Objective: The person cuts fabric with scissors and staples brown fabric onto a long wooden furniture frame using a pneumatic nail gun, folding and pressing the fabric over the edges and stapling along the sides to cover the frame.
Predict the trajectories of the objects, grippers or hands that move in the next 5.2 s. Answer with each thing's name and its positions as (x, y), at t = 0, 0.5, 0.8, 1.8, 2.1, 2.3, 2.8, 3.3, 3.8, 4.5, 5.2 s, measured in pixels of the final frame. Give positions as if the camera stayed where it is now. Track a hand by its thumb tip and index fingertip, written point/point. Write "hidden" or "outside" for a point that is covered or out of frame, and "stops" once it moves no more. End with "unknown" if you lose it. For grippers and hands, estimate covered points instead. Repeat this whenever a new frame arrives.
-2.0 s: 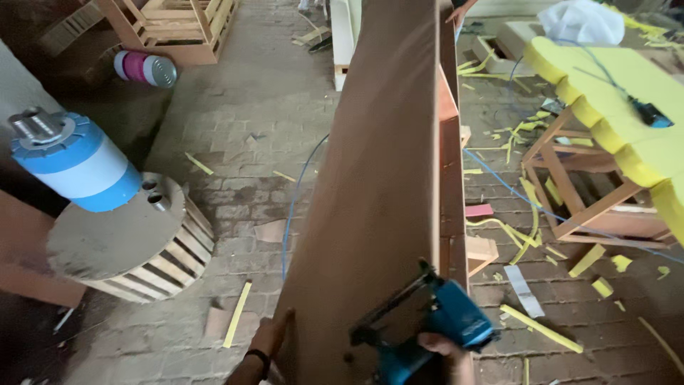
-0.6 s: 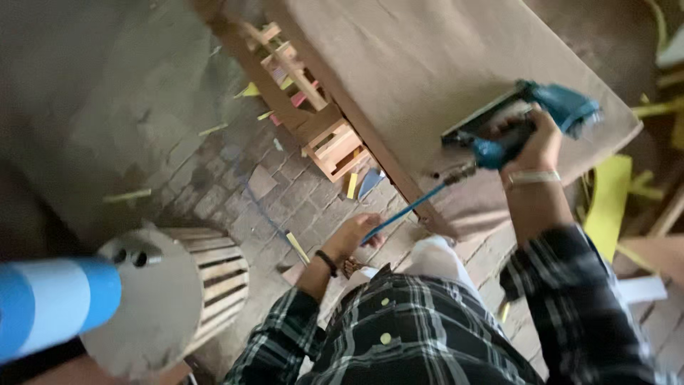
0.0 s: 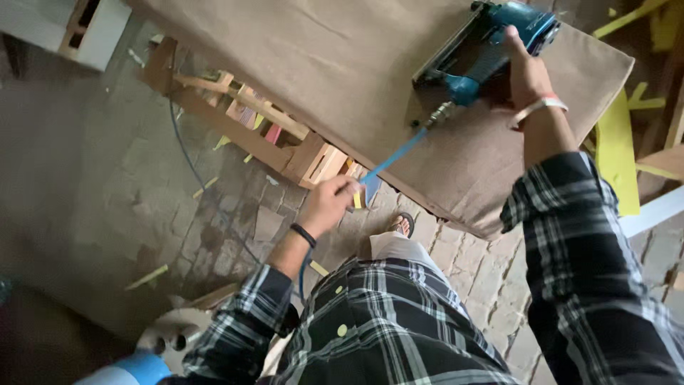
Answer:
blue air hose: (369, 176) (337, 168) (177, 118) stops
brown upholstery fabric: (353, 70) (353, 70) (353, 70) (353, 70) (353, 70) (353, 70) (353, 70) (353, 70) outside outside outside
left hand: (356, 187)/(359, 189) (358, 146)/(359, 143) (341, 128)/(350, 93) (406, 165)/(428, 143) (343, 173)/(361, 152) (304, 169)/(321, 153) (218, 83)/(211, 48) (175, 30)/outside (165, 3)/(173, 12) (190, 42)/(195, 47) (173, 41)/(184, 33)
right hand: (498, 33)/(491, 57) (440, 214)/(435, 215) (355, 229)/(352, 226) (402, 239)/(398, 228) (351, 186)/(348, 178) (320, 162)/(324, 152) (261, 126)/(274, 116) (217, 45)/(229, 49) (185, 65)/(201, 57) (221, 61)/(226, 63) (204, 70)/(203, 69)

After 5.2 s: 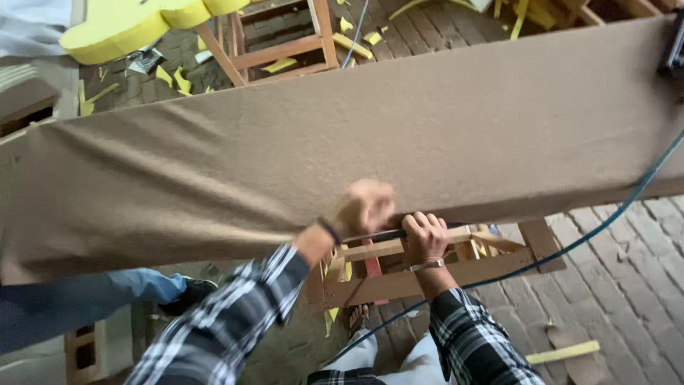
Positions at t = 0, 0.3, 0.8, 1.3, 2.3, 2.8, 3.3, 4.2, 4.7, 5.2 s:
blue pneumatic staple gun: (674, 45) (674, 45) (674, 45) (682, 58) (417, 260) (429, 264) (500, 271) (554, 261) stops
brown upholstery fabric: (353, 155) (360, 150) (443, 127) (443, 127) (443, 127) (443, 127) (443, 127) (524, 140) (526, 147) (578, 131)
left hand: (392, 219)/(388, 207) (402, 222)/(425, 199) (374, 223)/(405, 226) (377, 220)/(394, 223) (388, 224)/(429, 199) (388, 217)/(430, 197) (421, 234)/(434, 188) (520, 237)/(535, 179) (510, 240)/(540, 191) (585, 225)/(632, 176)
right hand: (403, 230)/(407, 228) (395, 234)/(399, 231) (629, 114)/(658, 99) (675, 56)/(671, 66) (400, 269)/(406, 272) (413, 274)/(423, 275) (484, 273)/(504, 256) (621, 197)/(590, 193) (625, 209)/(607, 197) (635, 200)/(612, 185)

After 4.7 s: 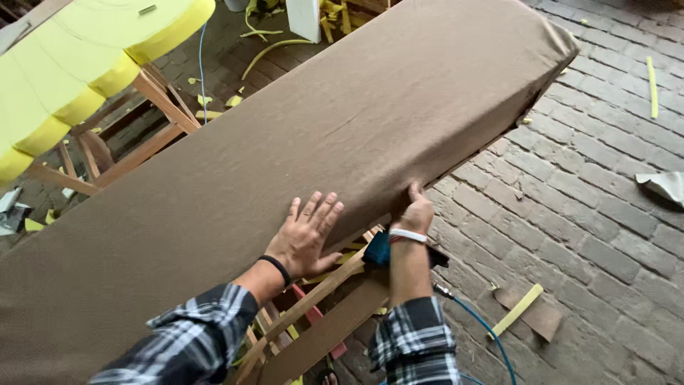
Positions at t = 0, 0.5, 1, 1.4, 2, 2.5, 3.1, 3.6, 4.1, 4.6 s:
brown upholstery fabric: (278, 182) (326, 145) (320, 146) (317, 141) (331, 145) (338, 151) (344, 144) (355, 137) (368, 126) (387, 116)
left hand: (341, 255)/(338, 202) (398, 208)/(404, 154) (384, 216)/(391, 164) (382, 218)/(394, 166) (418, 189)/(432, 136) (404, 188)/(419, 144) (406, 191)/(415, 145) (398, 189)/(414, 144) (414, 190)/(420, 137) (438, 158)/(455, 111)
right hand: (428, 177)/(414, 173) (432, 165)/(414, 160) (440, 162)/(422, 159) (447, 161)/(431, 167) (444, 152)/(421, 148) (434, 161)/(408, 162) (444, 152)/(422, 153) (457, 144)/(442, 144) (480, 133)/(461, 134) (491, 123)/(472, 124)

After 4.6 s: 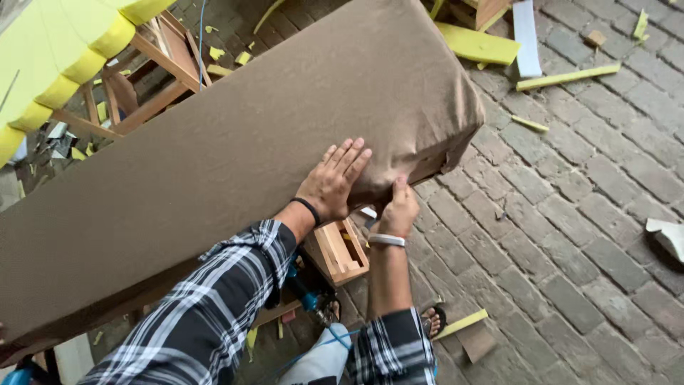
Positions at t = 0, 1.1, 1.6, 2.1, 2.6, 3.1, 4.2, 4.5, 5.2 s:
brown upholstery fabric: (246, 166) (258, 161) (258, 154) (258, 158) (258, 157) (260, 152) (260, 131) (264, 135) (340, 153)
left hand: (346, 194)/(366, 149) (363, 192)/(386, 146) (365, 197)/(381, 145) (359, 193)/(378, 143) (360, 198)/(382, 152) (384, 155)/(388, 112) (445, 95)/(449, 57) (445, 122)/(455, 82) (449, 136)/(455, 137)
right hand: (406, 169)/(390, 164) (440, 148)/(423, 137) (441, 157)/(424, 149) (448, 147)/(433, 145) (450, 144)/(439, 140) (448, 149)/(433, 157) (439, 155)/(432, 147) (446, 145)/(436, 126) (439, 156)/(431, 136)

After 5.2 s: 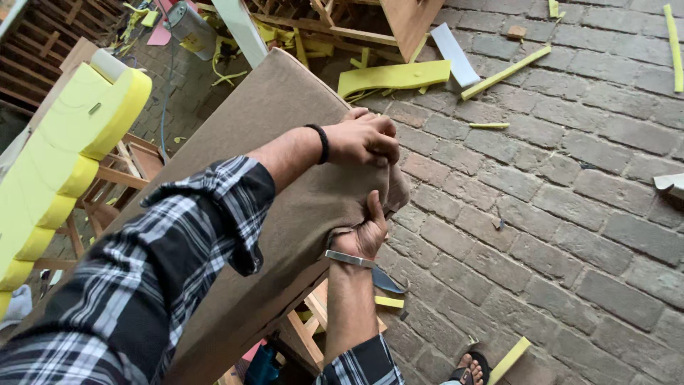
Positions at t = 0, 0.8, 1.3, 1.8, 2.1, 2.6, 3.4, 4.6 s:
blue pneumatic staple gun: (264, 366) (264, 366) (264, 366) (264, 366) (264, 366) (264, 366) hidden (385, 235)
brown upholstery fabric: (278, 219) (205, 185) (210, 177) (198, 208) (175, 220) (143, 241) (150, 252) (150, 252)
left hand: (383, 166)/(390, 165) (397, 146)/(390, 148) (383, 167)/(385, 157) (392, 157)/(381, 113) (386, 174)/(367, 120) (385, 175)/(367, 120) unknown
right hand: (377, 191)/(365, 172) (392, 166)/(375, 167) (392, 165)/(376, 166) (390, 166)/(373, 168) (391, 161)/(373, 155) (385, 161)/(372, 170) (264, 375)/(270, 343) (378, 241)/(382, 228)

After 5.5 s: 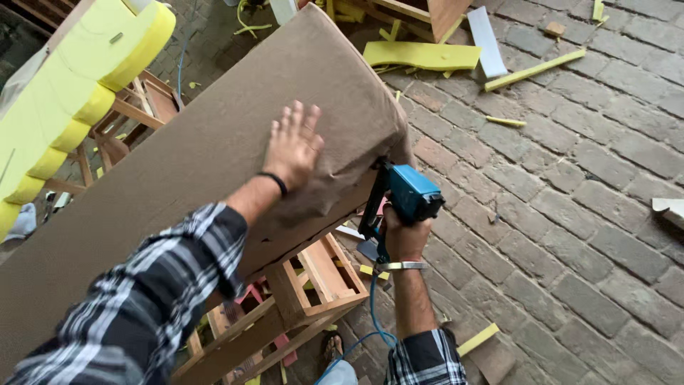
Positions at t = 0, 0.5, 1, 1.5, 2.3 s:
blue pneumatic staple gun: (400, 201) (389, 208) (365, 224) (349, 234) (381, 214)
left hand: (322, 139)/(315, 105) (338, 189)/(348, 144) (332, 197)/(345, 143) (330, 204)/(345, 143) (335, 207)/(349, 146)
right hand: (387, 205)/(390, 196) (380, 214)/(384, 204) (359, 224)/(365, 218) (353, 234)/(362, 224) (378, 213)/(378, 209)

